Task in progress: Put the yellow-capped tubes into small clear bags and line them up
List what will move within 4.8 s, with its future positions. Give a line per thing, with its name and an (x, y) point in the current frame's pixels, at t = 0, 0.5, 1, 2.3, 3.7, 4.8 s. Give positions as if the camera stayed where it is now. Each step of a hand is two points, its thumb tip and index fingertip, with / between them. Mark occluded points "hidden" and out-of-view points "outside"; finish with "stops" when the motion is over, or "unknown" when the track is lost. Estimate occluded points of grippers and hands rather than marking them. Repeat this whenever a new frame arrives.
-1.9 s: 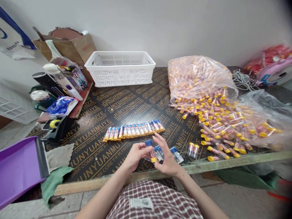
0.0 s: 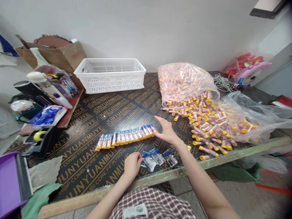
yellow-capped pink tube: (183, 153) (183, 154) (174, 141) (152, 148) (143, 152) (148, 161)
small clear bag with blue header: (149, 161) (149, 161) (141, 148) (135, 147) (140, 150) (147, 158)
left hand: (142, 159)/(141, 161) (141, 158)/(142, 160) (141, 150)/(139, 149) (133, 151)/(129, 154) (133, 143)/(136, 143) (150, 157)/(150, 159)
right hand: (157, 133)/(155, 118) (179, 145)/(184, 148) (172, 137)/(172, 133) (159, 153)/(155, 151) (153, 160)/(147, 158) (152, 170)/(148, 147)

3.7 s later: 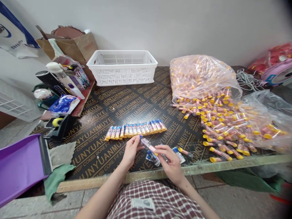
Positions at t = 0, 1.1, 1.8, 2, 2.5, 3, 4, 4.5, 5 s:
yellow-capped pink tube: (150, 147) (155, 156) (153, 134) (149, 127) (154, 126) hidden hidden hidden hidden
small clear bag with blue header: (147, 144) (154, 153) (153, 132) (149, 126) (153, 125) hidden hidden hidden hidden
yellow-capped pink tube: (184, 151) (184, 151) (184, 151) (184, 151) (184, 150) (180, 138) (151, 151) (155, 156) (154, 156)
small clear bag with blue header: hidden hidden hidden hidden (154, 157) (149, 144) (149, 147) (154, 153) (154, 153)
left hand: (141, 137)/(143, 137) (158, 152)/(157, 153) (154, 150)/(150, 150) (152, 155)/(148, 154) (148, 152)/(147, 154) (150, 145)/(147, 143) (149, 143)/(150, 142) (156, 151)/(156, 152) (156, 151)/(157, 153)
right hand: (160, 155)/(154, 153) (159, 165)/(156, 142) (156, 141)/(152, 125) (151, 132)/(144, 119) (183, 146)/(175, 137) (178, 141)/(174, 132) (158, 157)/(154, 142) (159, 163)/(153, 142) (158, 164)/(155, 141)

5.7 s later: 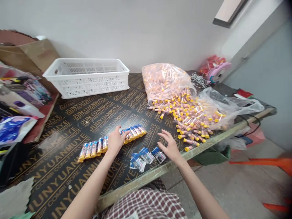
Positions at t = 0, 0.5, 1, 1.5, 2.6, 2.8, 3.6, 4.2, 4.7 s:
yellow-capped pink tube: hidden hidden (170, 139) (159, 137) (131, 157) (134, 161) (137, 162) (117, 137) hidden
small clear bag with blue header: hidden (140, 163) (138, 161) (132, 154) (127, 152) (132, 157) (136, 160) (116, 135) hidden
yellow-capped pink tube: hidden hidden (168, 133) (160, 136) (160, 136) (160, 136) (160, 136) (160, 136) (164, 135)
left hand: (128, 130)/(122, 128) (137, 162)/(132, 162) (133, 160)/(133, 161) (132, 155)/(127, 153) (127, 150)/(125, 147) (134, 154)/(135, 154) (138, 158)/(139, 158) (124, 134)/(117, 130) (137, 158)/(132, 161)
right hand: (160, 142)/(159, 134) (182, 137)/(179, 128) (171, 144)/(165, 137) (161, 145)/(156, 142) (139, 161)/(132, 154) (140, 164)/(136, 145) (141, 169)/(137, 147) (146, 154)/(147, 136) (162, 132)/(164, 128)

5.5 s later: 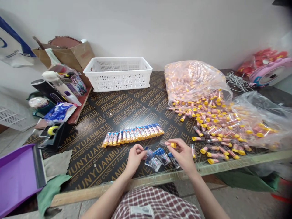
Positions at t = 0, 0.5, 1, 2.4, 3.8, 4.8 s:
yellow-capped pink tube: (171, 144) (157, 145) (149, 150) (154, 161) hidden hidden
small clear bag with blue header: (148, 154) (142, 144) (145, 146) (153, 158) hidden hidden
yellow-capped pink tube: (193, 151) (193, 151) (193, 151) (193, 151) (171, 151) (152, 156)
small clear bag with blue header: hidden hidden hidden hidden (152, 159) (149, 153)
left hand: (148, 151)/(144, 151) (139, 139)/(138, 142) (142, 141)/(143, 142) (156, 158)/(155, 159) (148, 157)/(146, 158) (151, 150)/(148, 151)
right hand: (169, 145)/(168, 143) (162, 155)/(160, 148) (158, 158)/(151, 153) (157, 169)/(156, 144) (171, 146)/(170, 136) (151, 161)/(155, 138)

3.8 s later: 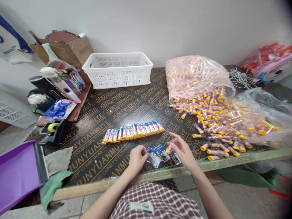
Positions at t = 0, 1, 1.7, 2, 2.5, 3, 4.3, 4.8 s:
yellow-capped pink tube: (171, 148) (152, 153) (152, 157) (153, 157) (126, 130) hidden hidden hidden
small clear bag with blue header: (152, 155) (149, 150) (152, 154) (151, 154) (126, 128) hidden hidden hidden
yellow-capped pink tube: (198, 136) (198, 136) (198, 136) (198, 136) (198, 136) (198, 136) (174, 145) (159, 143)
small clear bag with blue header: hidden hidden hidden hidden hidden (153, 158) (140, 140) (142, 140)
left hand: (148, 153)/(146, 155) (150, 146)/(148, 148) (153, 150)/(154, 153) (154, 150)/(154, 153) (134, 127)/(128, 124) (149, 153)/(145, 154) (137, 139)/(137, 136) (140, 136)/(140, 140)
right hand: (171, 142)/(170, 133) (150, 157)/(155, 134) (156, 163)/(154, 139) (156, 164)/(155, 140) (159, 155)/(161, 136) (197, 139)/(193, 135) (163, 150)/(162, 142) (161, 151)/(159, 144)

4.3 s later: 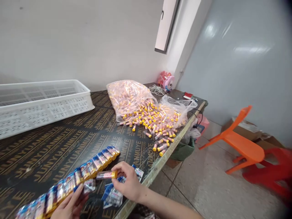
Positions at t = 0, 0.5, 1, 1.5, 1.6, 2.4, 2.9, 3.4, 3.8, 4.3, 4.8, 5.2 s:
yellow-capped pink tube: (107, 175) (93, 182) (86, 197) (92, 206) (92, 206) (45, 198) hidden hidden hidden hidden hidden hidden
small clear bag with blue header: (88, 186) (88, 184) (94, 187) (103, 195) (103, 195) (53, 190) hidden hidden hidden hidden hidden hidden
yellow-capped pink tube: hidden (149, 149) (149, 149) (149, 149) (149, 149) (149, 149) (151, 146) (114, 169) (95, 183) (86, 197) (92, 205) (91, 205)
small clear bag with blue header: hidden hidden hidden hidden hidden hidden (113, 195) (97, 185) (89, 187) (92, 189) (102, 195) (102, 194)
left hand: (81, 187)/(81, 184) (81, 182)/(86, 186) (89, 184)/(94, 180) (103, 190)/(107, 193) (103, 190)/(107, 193) (64, 175)/(56, 177) (106, 194)/(105, 197) (98, 188)/(94, 187) (82, 186)/(86, 188) (88, 186)/(92, 177) (103, 192)/(106, 192) (103, 192)/(106, 190)
right hand: (114, 179)/(110, 171) (112, 183)/(105, 178) (111, 191)/(100, 184) (113, 204)/(99, 180) (113, 204)/(100, 179) (126, 167)/(122, 154) (153, 147)/(152, 150) (126, 163)/(125, 161) (115, 177)/(111, 177) (109, 191)/(101, 181) (111, 204)/(99, 180) (110, 204)/(99, 180)

